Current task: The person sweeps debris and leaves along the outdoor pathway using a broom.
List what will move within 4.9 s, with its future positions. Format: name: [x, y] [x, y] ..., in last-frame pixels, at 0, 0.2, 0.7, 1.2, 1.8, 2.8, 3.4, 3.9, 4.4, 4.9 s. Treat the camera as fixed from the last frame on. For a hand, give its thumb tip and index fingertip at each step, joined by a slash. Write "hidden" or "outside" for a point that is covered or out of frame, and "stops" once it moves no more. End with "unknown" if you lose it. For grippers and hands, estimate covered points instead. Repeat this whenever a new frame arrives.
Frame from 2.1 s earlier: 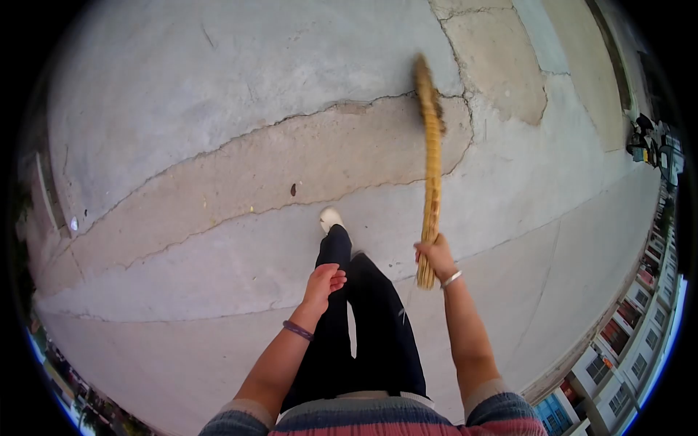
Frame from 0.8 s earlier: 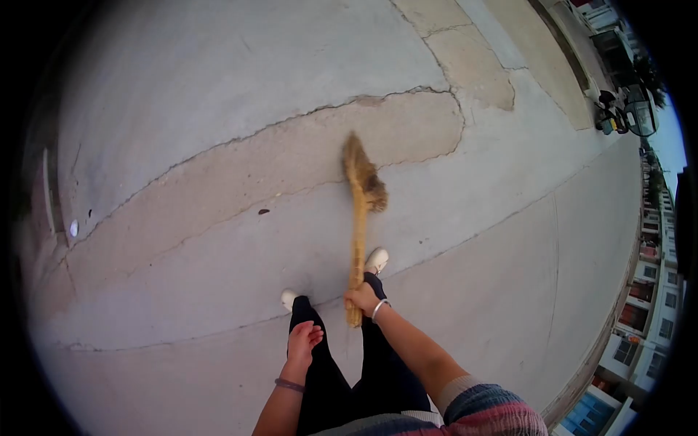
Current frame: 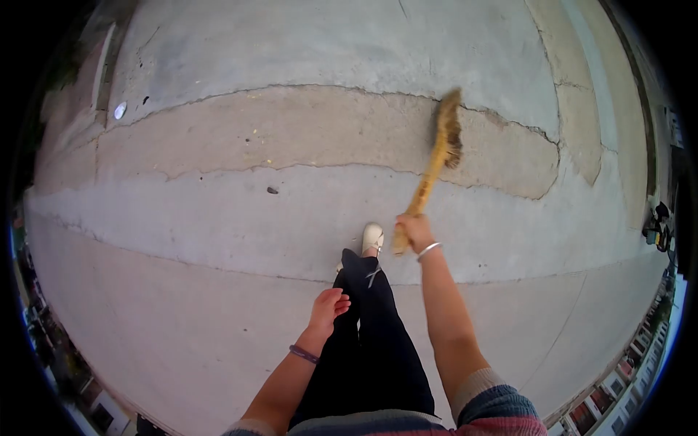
straw broom: [435, 166] [331, 171] [331, 188] [200, 225] [307, 304] [111, 220] [137, 146] [157, 72] [103, 96] [123, 26]
left hand: [338, 292]/[342, 291] [317, 277]/[328, 280] [309, 266]/[315, 276] [211, 307]/[213, 300] [271, 351]/[270, 348] [120, 281]/[121, 277] [120, 204]/[123, 204] [124, 136]/[127, 136] [99, 112]/[102, 112] [106, 52]/[107, 54]
right hand: [399, 220]/[400, 224] [323, 252]/[326, 255] [316, 274]/[323, 268] [198, 278]/[201, 278] [284, 317]/[282, 321] [118, 262]/[121, 262] [131, 186]/[133, 188] [148, 113]/[148, 116] [100, 114]/[102, 115] [124, 41]/[125, 42]

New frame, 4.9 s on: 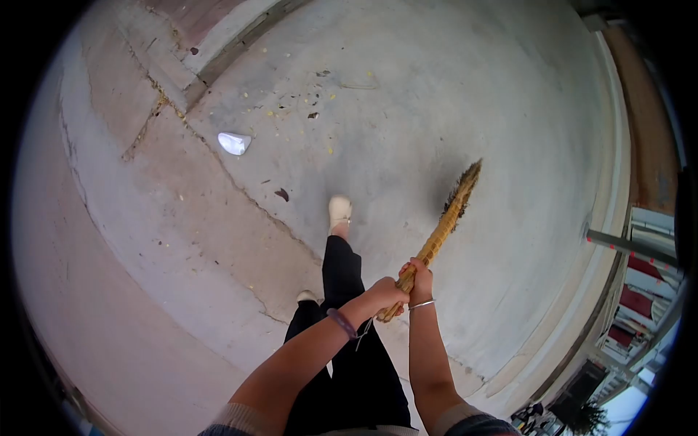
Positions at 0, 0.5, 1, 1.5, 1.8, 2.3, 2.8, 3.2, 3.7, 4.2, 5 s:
straw broom: [441, 234] [326, 116] [315, 54] [280, 89] [362, 38] [254, 124] [312, 153] [174, 217] [221, 256] [166, 216] [123, 176]
white piece of litter: [233, 143] [233, 143] [233, 143] [233, 143] [233, 143] [233, 143] [233, 143] [190, 192] [136, 223] stops
dry leaves and debris: [300, 104] [276, 76] [233, 93] [193, 87] [228, 83] [200, 98] [199, 135] [159, 167] [147, 183] [147, 183] [118, 186]
left hand: [406, 301]/[402, 304] [362, 207]/[356, 205] [318, 95]/[321, 99] [348, 156]/[344, 156] [369, 68]/[372, 73] [303, 175]/[304, 173] [315, 236]/[317, 233] [213, 297]/[212, 289] [230, 338]/[234, 334] [188, 310]/[190, 304] [146, 210]/[152, 219]
right hand: [412, 259]/[411, 262] [327, 174]/[333, 177] [312, 79]/[313, 84] [300, 133]/[310, 134] [361, 61]/[363, 68] [272, 165]/[286, 157] [306, 200]/[309, 204] [185, 263]/[191, 262] [224, 297]/[227, 300] [179, 266]/[183, 269] [143, 204]/[148, 203]

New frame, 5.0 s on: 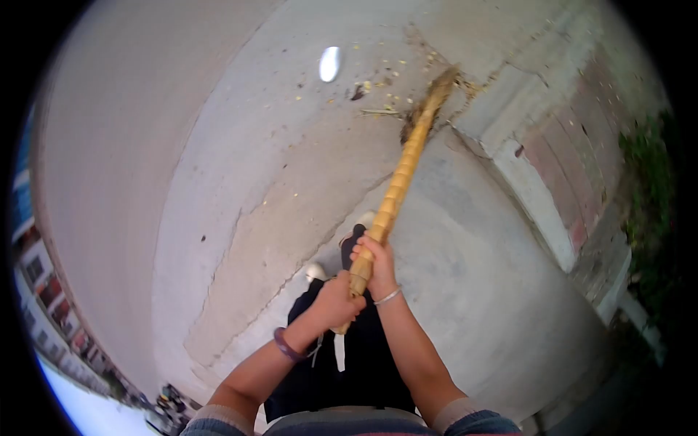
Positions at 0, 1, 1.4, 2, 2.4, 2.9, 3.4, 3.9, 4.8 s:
straw broom: [401, 180] [285, 316] [233, 324] [276, 246] [193, 241] [205, 113] [152, 101] outside outside
dry leaves and debris: [384, 89] [292, 198] [292, 198] [285, 174] [404, 83] stops
left hand: [362, 298]/[351, 289] [341, 371]/[341, 368] [286, 364]/[282, 360] [306, 337]/[304, 327] [239, 270]/[238, 267] [201, 213]/[207, 205] [172, 107]/[173, 105] outside/[228, 0] outside
right hand: [364, 239]/[364, 234] [317, 343]/[321, 344] [274, 346]/[279, 333] [289, 283]/[294, 284] [219, 258]/[224, 260] [216, 155]/[220, 157] [164, 121]/[170, 124] outside outside

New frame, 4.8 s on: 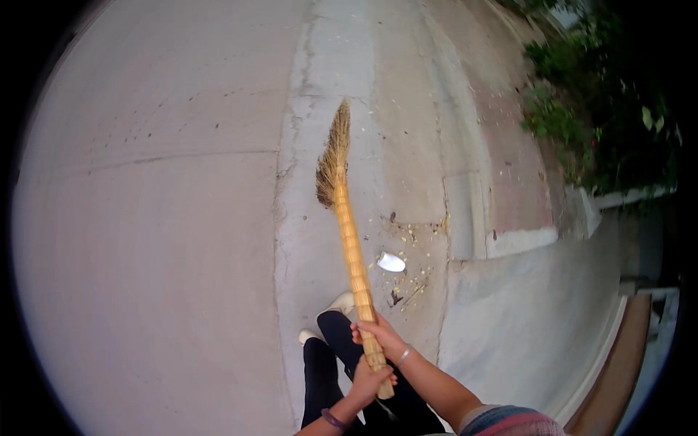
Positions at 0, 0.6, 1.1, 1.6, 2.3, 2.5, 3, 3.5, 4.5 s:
straw broom: [349, 240] [465, 325] [451, 257] [425, 312] [400, 262] [356, 299] [354, 213] [353, 146] [445, 158]
dry leaves and debris: [408, 262] [408, 262] [397, 243] [381, 129] stops
left hand: [391, 369]/[382, 358] [439, 360]/[436, 361] [425, 328]/[425, 325] [400, 315]/[395, 314] [326, 269]/[328, 273] [300, 276]/[297, 276] [254, 200]/[259, 205] [284, 114]/[285, 118] [409, 162]/[409, 166]
right hand: [358, 323]/[358, 320] [432, 343]/[428, 345] [426, 295]/[421, 299] [396, 303]/[393, 305] [351, 250]/[347, 259] [316, 269]/[312, 268] [293, 189]/[291, 195] [306, 115]/[301, 120] [420, 151]/[415, 159]

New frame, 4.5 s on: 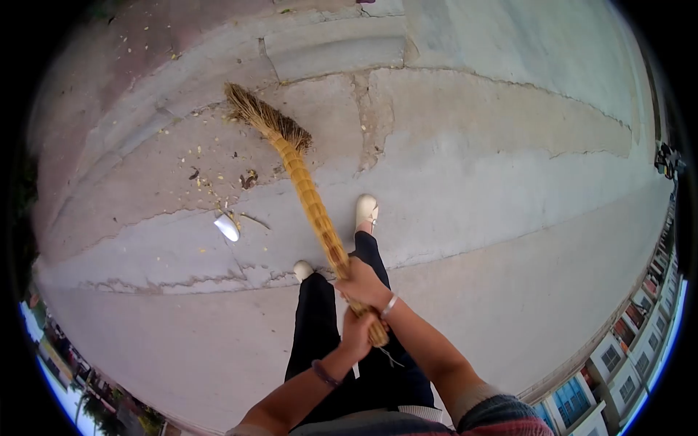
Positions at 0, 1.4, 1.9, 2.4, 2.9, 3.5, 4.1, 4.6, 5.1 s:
straw broom: [309, 198] [227, 105] [178, 27] outside outside [123, 18] [75, 50] [59, 83] [56, 116]
left hand: [373, 315]/[373, 305] [344, 219]/[343, 200] [158, 101]/[165, 99] [146, 31]/[155, 26] [140, 5]/[145, 3] [90, 81]/[93, 82] [63, 81]/[66, 79] [53, 109]/[56, 107] [58, 118]/[60, 115]
right hand: [337, 283]/[345, 275] [284, 188]/[301, 169] [179, 83]/[192, 82] [166, 14]/[175, 13] [140, 3]/outside [113, 65]/[118, 66] [84, 63]/[89, 62] [66, 99]/[72, 94] [60, 124]/[66, 114]

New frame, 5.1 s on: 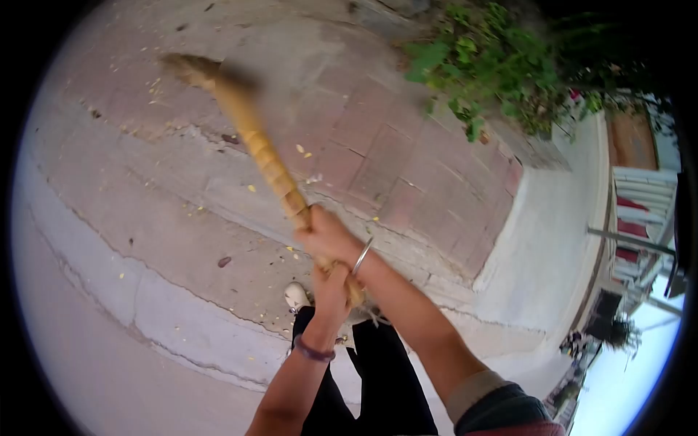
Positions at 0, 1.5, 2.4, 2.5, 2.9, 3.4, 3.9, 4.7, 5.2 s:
straw broom: [273, 169] [335, 286] [398, 404] [362, 391] [284, 416] [346, 420] outside outside outside
white piece of litter: [296, 358] [296, 358] [296, 358] [296, 358] [296, 358] [296, 358] [283, 360] [144, 325] [117, 261]
dry leaves and debris: [318, 304] [318, 304] [318, 304] [307, 311] [232, 333] [258, 398] [282, 430] [209, 411] [191, 254]
left hand: [347, 266]/[346, 257] [355, 415]/[353, 407] [371, 435]/outside [338, 434]/[338, 434] outside outside outside outside outside
right hand: [298, 231]/[311, 220] [330, 385]/[341, 375] [369, 414]/[368, 416] [331, 412]/[332, 411] outside [320, 431]/[319, 432] outside outside outside

